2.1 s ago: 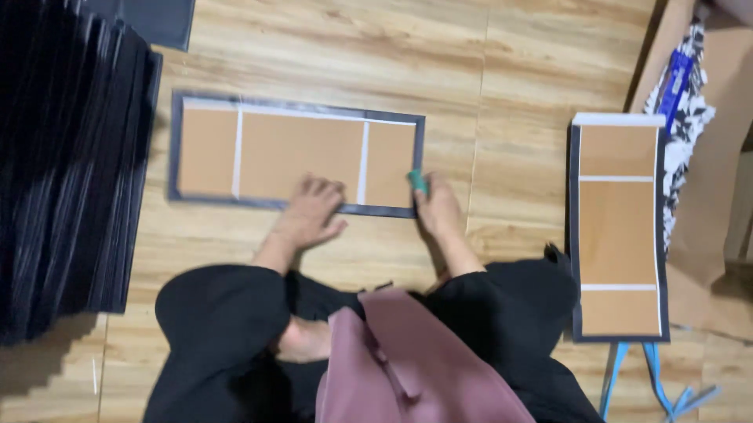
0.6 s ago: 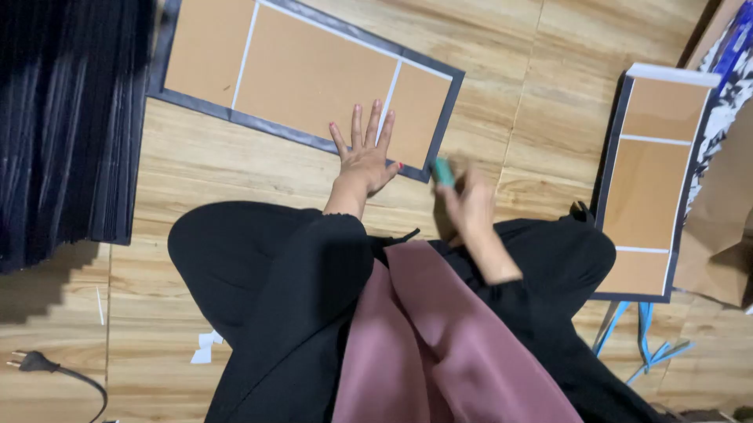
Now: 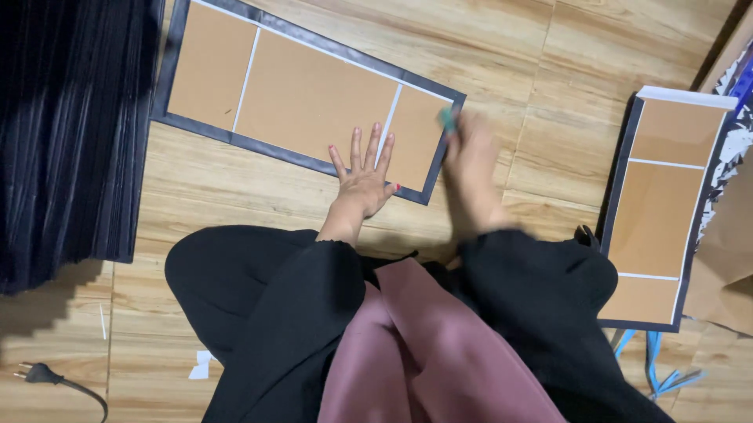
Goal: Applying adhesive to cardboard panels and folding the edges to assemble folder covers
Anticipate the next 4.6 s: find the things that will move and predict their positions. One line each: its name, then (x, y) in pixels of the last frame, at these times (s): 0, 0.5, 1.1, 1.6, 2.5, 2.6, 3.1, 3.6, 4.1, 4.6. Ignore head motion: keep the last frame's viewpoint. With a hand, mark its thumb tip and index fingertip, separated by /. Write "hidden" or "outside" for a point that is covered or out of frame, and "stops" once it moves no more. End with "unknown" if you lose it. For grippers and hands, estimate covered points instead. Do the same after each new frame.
black-edged cardboard folder cover: (312, 96) (309, 99) (318, 104) (316, 99) (327, 92) (343, 84) (376, 91) stops
small green block tool: (447, 120) (435, 125) (439, 189) (411, 181) (453, 119) (448, 157) (408, 157) (420, 54) (411, 115) outside
left hand: (396, 184)/(390, 136) (393, 180)/(389, 135) (406, 196)/(397, 134) (397, 176)/(397, 133) (389, 185)/(392, 144) (388, 184)/(388, 152) (385, 214)/(368, 136) (380, 211)/(365, 130) stops
right hand: (448, 133)/(454, 121) (438, 141)/(442, 126) (437, 201)/(447, 183) (418, 194)/(420, 187) (457, 131)/(462, 121) (447, 173)/(453, 162) (422, 168)/(422, 167) (428, 66)/(432, 60) (428, 127)/(421, 127) (438, 9)/outside

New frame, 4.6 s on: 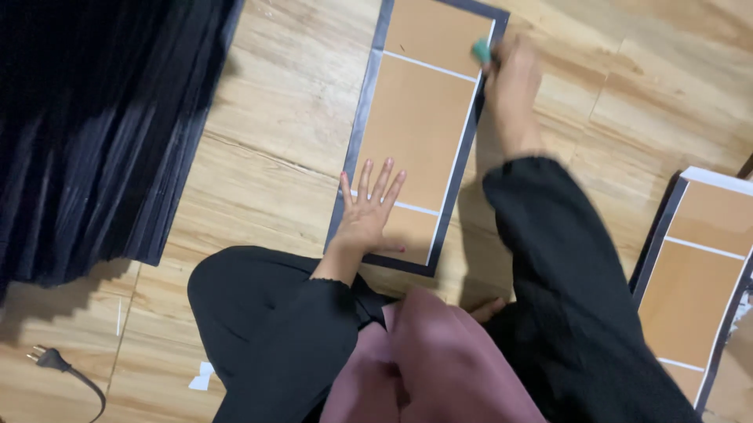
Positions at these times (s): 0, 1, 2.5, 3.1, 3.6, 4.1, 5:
black-edged cardboard folder cover: (419, 129) (414, 133) (368, 201) (502, 219) outside hidden hidden
small green block tool: (482, 53) (434, 237) (569, 214) stops
cardboard folder cover with white flaps: hidden hidden hidden hidden hidden (742, 55) (648, 57)
left hand: (404, 249)/(402, 169) (357, 154)/(344, 142) (326, 190)/(319, 130) (410, 192)/(389, 168) unknown
right hand: (491, 65)/(494, 54) (431, 253)/(440, 242) (503, 196)/(501, 151) (722, 274)/(677, 214) (339, 401)/(325, 387) (528, 138)/(542, 122) (548, 71)/(552, 62)

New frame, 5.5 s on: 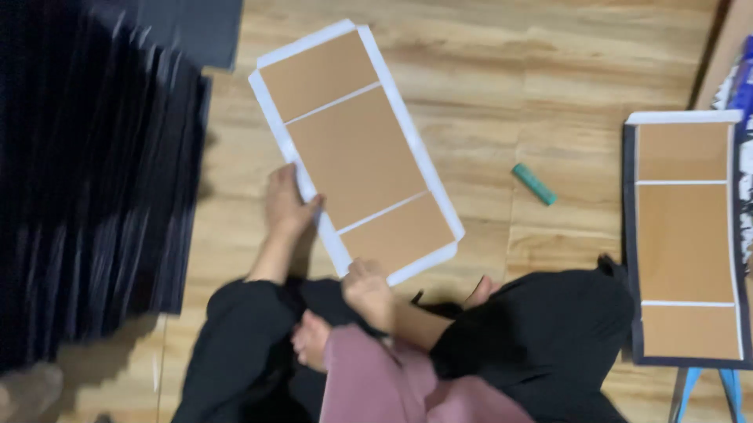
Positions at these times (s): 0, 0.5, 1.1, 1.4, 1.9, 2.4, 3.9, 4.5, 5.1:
cardboard folder cover with white flaps: (356, 155) (351, 185) (361, 178) (356, 182) (357, 178) (354, 177) (353, 173) (352, 170) (359, 153)
left hand: (320, 197)/(294, 165) (353, 242)/(337, 193) (343, 279)/(332, 217) (342, 279)/(331, 218) (355, 275)/(332, 218) (353, 272)/(331, 218) (350, 270)/(331, 217) (350, 269)/(331, 216) (384, 210)/(411, 170)
right hand: (350, 282)/(352, 286) (390, 291)/(382, 289) (437, 246)/(463, 217) (425, 252)/(450, 222) (429, 249)/(453, 220) (428, 250)/(451, 221) (425, 249)/(449, 220) (425, 239)/(453, 217) (432, 222)/(457, 201)

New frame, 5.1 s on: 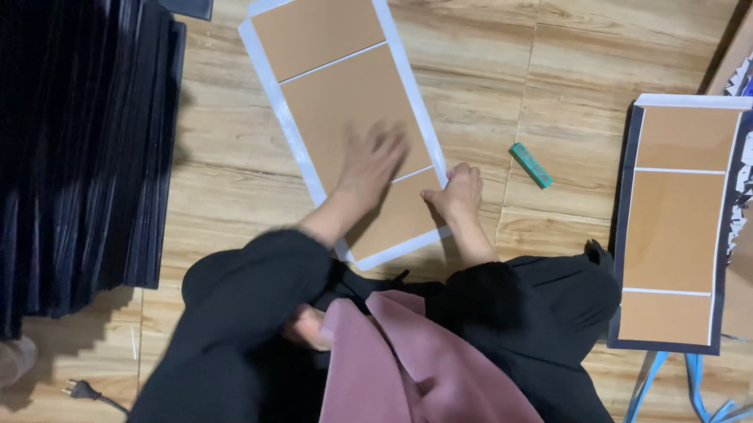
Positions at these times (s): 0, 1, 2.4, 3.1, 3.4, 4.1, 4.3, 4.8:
small green block tool: (531, 166) (531, 166) (471, 173) (449, 205) (456, 194) (429, 154) (408, 145) (402, 161)
left hand: (375, 185)/(407, 143) (391, 147)/(418, 134) (435, 210)/(448, 173) (424, 191)/(436, 181) (426, 193)/(438, 180) (391, 123)/(406, 107) (393, 121)/(403, 108) (371, 84)/(394, 65)
right hand: (425, 198)/(452, 178) (500, 161)/(508, 146) (467, 187)/(473, 173) (450, 214)/(457, 205) (458, 206)/(466, 199) (439, 164)/(445, 164) (420, 157)/(425, 157) (418, 175)/(416, 161)

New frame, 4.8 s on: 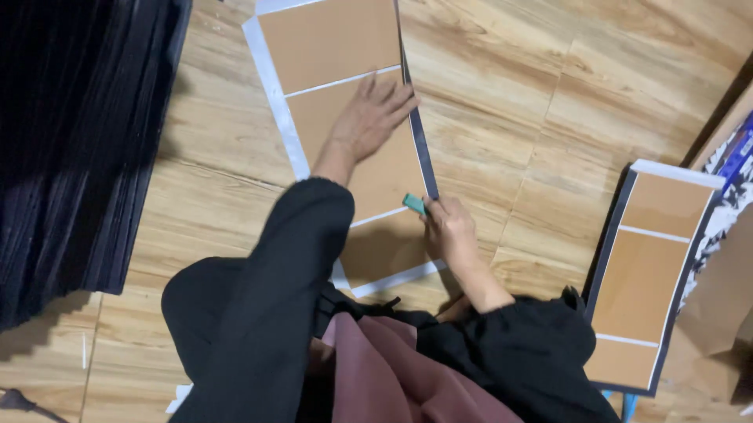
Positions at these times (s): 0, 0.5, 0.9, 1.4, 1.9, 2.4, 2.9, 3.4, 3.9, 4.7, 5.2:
small green block tool: (415, 204) (402, 141) (397, 145) (389, 95) (404, 76) (380, 16) (368, 7) (423, 161) (427, 262) (540, 247) (540, 247)
cardboard folder cover with white flaps: (355, 147) (350, 144) (352, 148) (349, 142) (351, 145) (352, 141) (354, 140) (350, 150) (356, 158) (452, 236) (425, 156)
left hand: (393, 114)/(420, 100) (379, 110)/(399, 91) (388, 90)/(414, 63) (356, 71)/(390, 24) (362, 70)/(391, 54) (367, 59)/(381, 54) (369, 56)/(376, 61) (388, 97)/(381, 58) (409, 201)/(439, 180) (452, 245)/(448, 230) (360, 110)/(349, 101)
right hand: (425, 215)/(426, 201) (410, 158)/(412, 140) (407, 158)/(410, 143) (401, 112)/(403, 102) (414, 98)/(427, 100) (390, 33)/(393, 25) (387, 23)/(391, 22) (424, 175)/(433, 166) (429, 275)/(435, 261) (562, 243)/(610, 243) (556, 247)/(503, 226)

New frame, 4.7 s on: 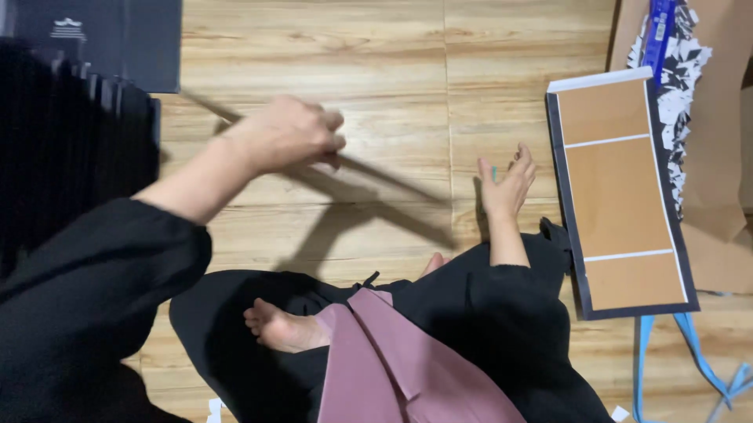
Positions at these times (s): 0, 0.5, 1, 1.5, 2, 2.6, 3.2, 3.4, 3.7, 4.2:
small green block tool: (494, 175) (494, 175) (494, 175) (494, 175) (376, 160) (361, 183) (330, 144) (305, 161) (313, 153) (371, 198)
cardboard folder cover with white flaps: (329, 162) (294, 114) (284, 153) (279, 160) (274, 169) (269, 166) (268, 175) stops
left hand: (335, 170)/(323, 157) (214, 89)/(214, 90) (334, 194)/(368, 136) (338, 202)/(357, 169) (339, 197)/(343, 166) (327, 190)/(336, 169) (285, 145)/(295, 130) (274, 145)/(287, 123) (273, 144)/(283, 126) (281, 146)/(282, 116)
right hand: (482, 162)/(522, 145) (456, 159)/(415, 162) (389, 212)/(397, 188) (378, 219)/(383, 196) (380, 173)/(379, 157) (368, 198)/(366, 188) (332, 154)/(331, 141) (315, 167)/(304, 152) (323, 159)/(314, 145) (377, 201)/(380, 199)

